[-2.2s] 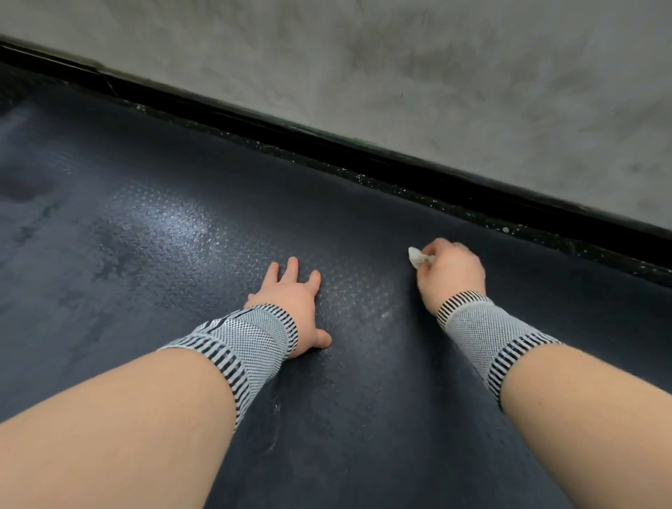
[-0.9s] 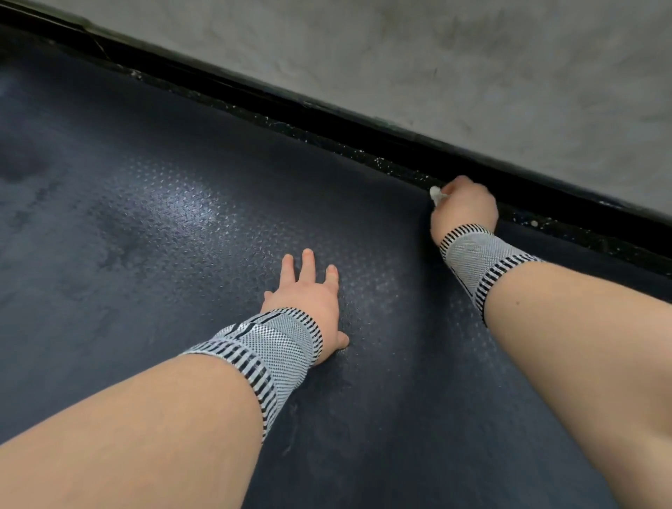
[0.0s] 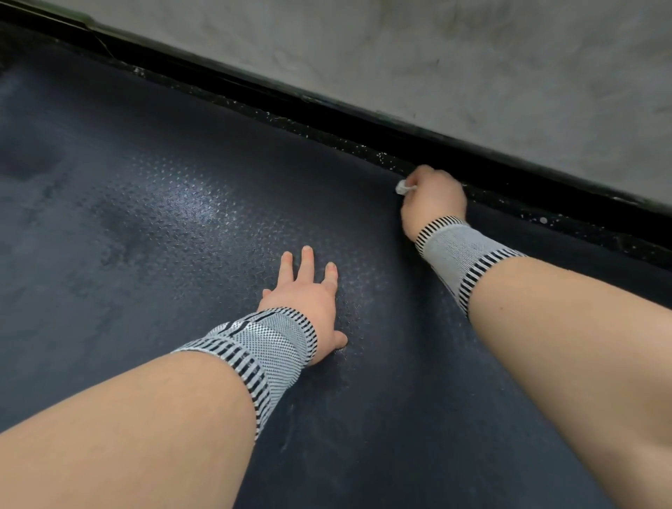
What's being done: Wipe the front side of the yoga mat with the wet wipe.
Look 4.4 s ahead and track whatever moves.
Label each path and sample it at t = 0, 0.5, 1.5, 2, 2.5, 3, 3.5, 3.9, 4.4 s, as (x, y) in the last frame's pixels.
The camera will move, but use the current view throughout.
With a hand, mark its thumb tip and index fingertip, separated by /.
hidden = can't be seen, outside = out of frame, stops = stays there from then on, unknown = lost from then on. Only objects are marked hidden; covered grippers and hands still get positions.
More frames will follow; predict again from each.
crumpled white wet wipe: (404, 188) (387, 198) (360, 266) (362, 276) (397, 253) (410, 255) (339, 315) (346, 305) (307, 374)
left hand: (344, 335)/(331, 256) (344, 335)/(331, 256) (346, 335)/(333, 254) (346, 334)/(332, 254) (346, 334)/(333, 253) (345, 334)/(333, 253) (302, 363)/(295, 299) (299, 399)/(293, 309) (298, 400)/(292, 309)
right hand: (411, 190)/(408, 179) (393, 198)/(388, 187) (371, 266)/(359, 248) (376, 272)/(362, 257) (412, 253)/(406, 239) (423, 261)/(418, 246) (354, 316)/(344, 302) (358, 309)/(351, 295) (318, 379)/(305, 370)

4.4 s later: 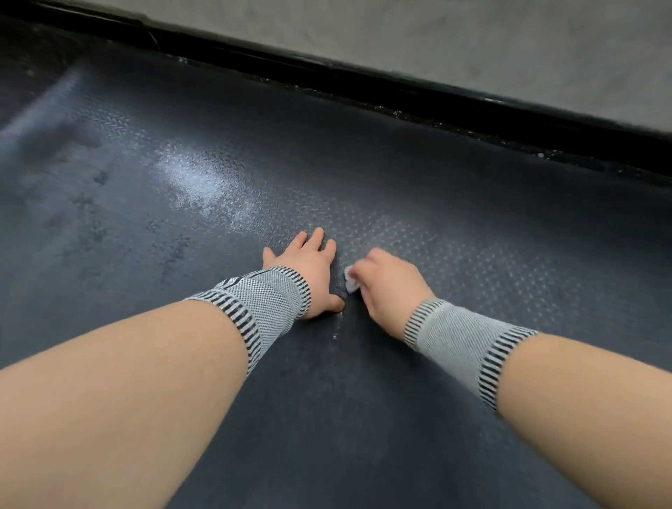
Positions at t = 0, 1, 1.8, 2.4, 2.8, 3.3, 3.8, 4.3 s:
crumpled white wet wipe: (351, 279) (380, 295) (312, 358) (358, 355) (324, 390) (320, 385) (349, 367) (359, 361)
left hand: (344, 303)/(332, 235) (326, 318)/(316, 273) (313, 356)/(309, 298) (292, 384)/(299, 321) (291, 394)/(297, 328) (281, 421)/(292, 345) (268, 447)/(278, 370) (251, 478)/(263, 394)
right hand: (361, 281)/(348, 278) (396, 293)/(384, 283) (324, 375)/(307, 362) (374, 359)/(356, 345) (339, 391)/(323, 376) (333, 389)/(323, 372) (364, 371)/(356, 355) (370, 368)/(365, 351)

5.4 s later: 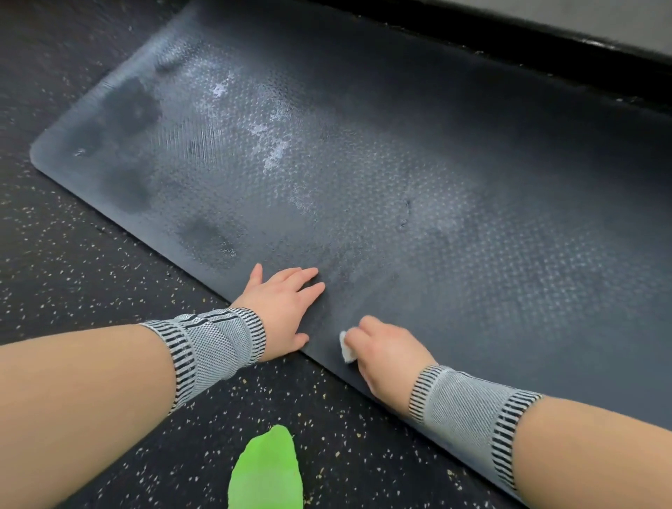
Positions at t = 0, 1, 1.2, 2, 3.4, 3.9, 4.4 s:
crumpled white wet wipe: (346, 346) (335, 365) (276, 338) (335, 271) (409, 235) (420, 220) (417, 207)
left hand: (310, 334)/(323, 278) (265, 350)/(275, 298) (259, 344)/(272, 295) (273, 320)/(287, 274) (304, 290)/(321, 246) (321, 259)/(336, 221) (325, 245)/(341, 221)
right hand: (358, 355)/(344, 348) (355, 368)/(353, 375) (292, 339)/(288, 335) (348, 270)/(344, 266) (418, 237)/(415, 229) (428, 221)/(427, 215) (423, 206)/(421, 201)

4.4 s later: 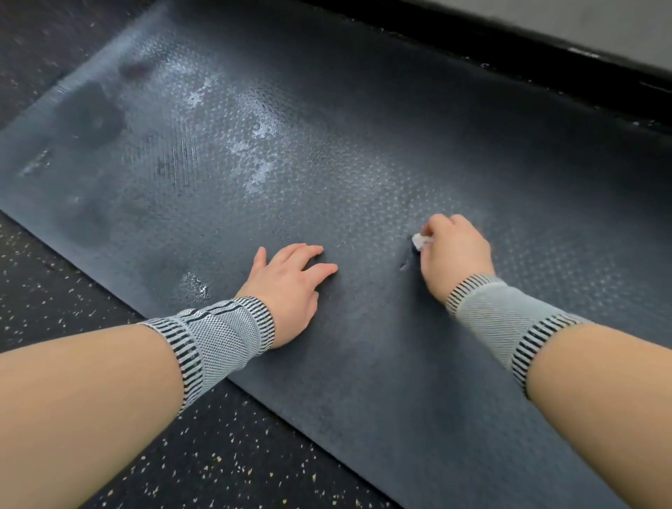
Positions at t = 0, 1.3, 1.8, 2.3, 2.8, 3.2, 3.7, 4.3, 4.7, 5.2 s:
crumpled white wet wipe: (420, 241) (473, 215) (455, 186) (408, 196) (406, 187) (422, 170) (439, 145) (516, 105) (501, 83) (455, 77)
left hand: (317, 287)/(335, 257) (379, 196)/(378, 156) (380, 196)/(370, 168) (378, 199)/(377, 160) (396, 184)/(392, 133) (395, 186)/(391, 133) (397, 184)/(391, 133) stops
right hand: (427, 241)/(425, 234) (479, 215)/(479, 211) (458, 186)/(458, 181) (418, 198)/(413, 191) (413, 181)/(410, 176) (430, 171)/(424, 164) (454, 145)/(448, 138) (517, 106)/(526, 101) (508, 88)/(513, 80) (461, 82)/(463, 74)

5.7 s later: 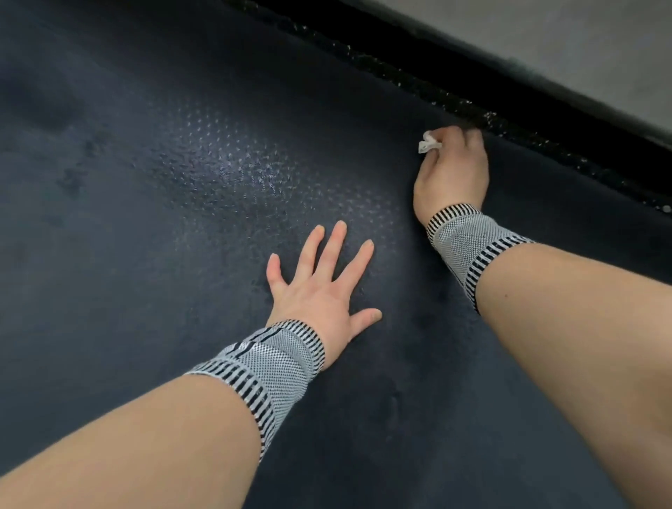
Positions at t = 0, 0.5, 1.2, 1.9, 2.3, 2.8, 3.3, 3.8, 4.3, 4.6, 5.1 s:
crumpled white wet wipe: (428, 144) (425, 145) (435, 156) (398, 167) (384, 177) (373, 136) (382, 141) (374, 215) (411, 236) (440, 211) (398, 282)
left hand: (378, 303)/(367, 234) (356, 291)/(313, 217) (373, 305)/(299, 221) stops
right hand: (439, 143)/(437, 129) (434, 151)/(434, 136) (446, 152)/(435, 146) (409, 157)/(394, 158) (401, 171)/(383, 170) (390, 138)/(371, 132) (395, 144)/(382, 142) (391, 219)/(376, 209) (432, 236)/(412, 233) (458, 226)/(438, 214) (420, 287)/(395, 282)

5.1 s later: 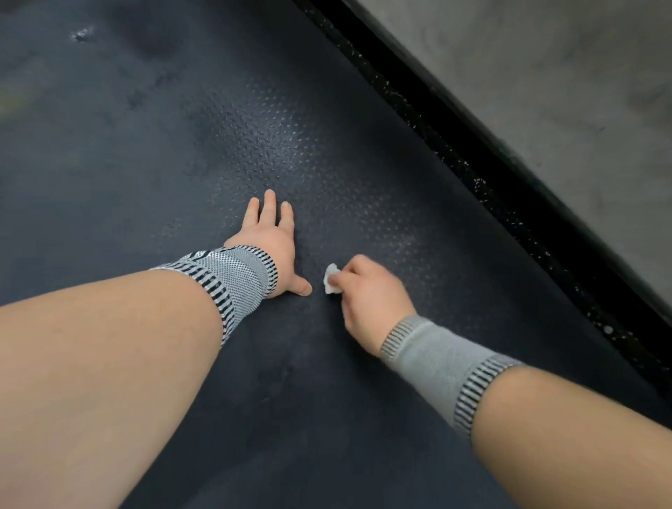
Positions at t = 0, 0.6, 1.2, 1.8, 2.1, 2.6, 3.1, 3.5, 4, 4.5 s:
crumpled white wet wipe: (332, 279) (356, 213) (277, 232) (302, 213) (317, 214) (305, 275) (275, 338) (288, 306) (306, 267) (219, 293)
left hand: (309, 291)/(284, 198) (286, 282)/(282, 205) (242, 336)/(236, 258) (244, 338)/(237, 259) (243, 336)/(236, 259) (243, 352)/(232, 261) (246, 354)/(235, 264) (246, 351)/(235, 262) (246, 351)/(236, 258) (202, 342)/(196, 267)
right hand: (346, 291)/(332, 279) (363, 227)/(361, 212) (289, 230)/(278, 224) (316, 228)/(304, 212) (333, 229)/(320, 216) (312, 295)/(305, 276) (285, 361)/(273, 349) (299, 313)/(288, 301) (311, 279)/(312, 259) (225, 302)/(222, 286)

